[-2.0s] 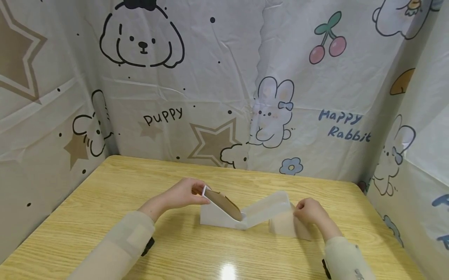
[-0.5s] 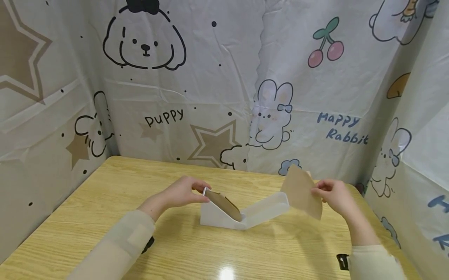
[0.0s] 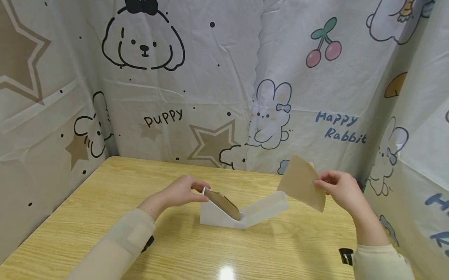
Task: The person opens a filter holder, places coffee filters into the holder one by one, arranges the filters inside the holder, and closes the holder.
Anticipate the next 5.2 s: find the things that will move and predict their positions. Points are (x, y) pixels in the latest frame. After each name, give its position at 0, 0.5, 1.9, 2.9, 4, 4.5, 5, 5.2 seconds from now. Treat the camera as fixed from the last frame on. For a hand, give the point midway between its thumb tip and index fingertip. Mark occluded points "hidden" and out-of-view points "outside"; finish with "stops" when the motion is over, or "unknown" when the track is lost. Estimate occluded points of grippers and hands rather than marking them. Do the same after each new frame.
brown paper coffee filter: (302, 184) (299, 179) (257, 179) (239, 187) (229, 195) (226, 198) (222, 201) (222, 202)
right hand: (307, 181) (305, 176) (265, 176) (246, 183) (235, 191) (231, 195) (227, 200) (226, 202)

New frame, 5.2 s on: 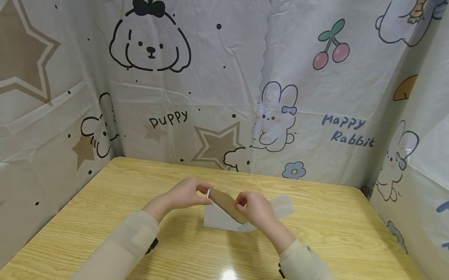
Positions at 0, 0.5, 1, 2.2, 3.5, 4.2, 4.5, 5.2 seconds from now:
left hand: (210, 194) (210, 194) (211, 195) (210, 195) (209, 198) (210, 203) stops
right hand: (231, 204) (230, 206) (229, 209) (266, 197) (246, 197) (239, 203) (238, 206) (233, 209)

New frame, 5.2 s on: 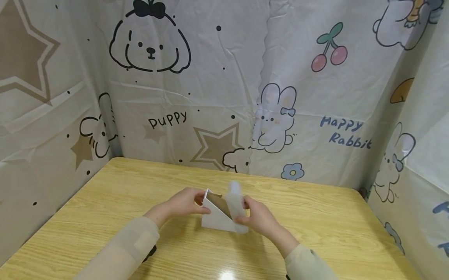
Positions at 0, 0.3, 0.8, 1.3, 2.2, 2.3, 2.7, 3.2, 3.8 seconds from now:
white plastic filter holder with translucent hinged lid: (223, 217) (222, 216) (222, 215) (222, 215) (221, 215) (221, 215) (221, 214) (222, 214) (230, 210)

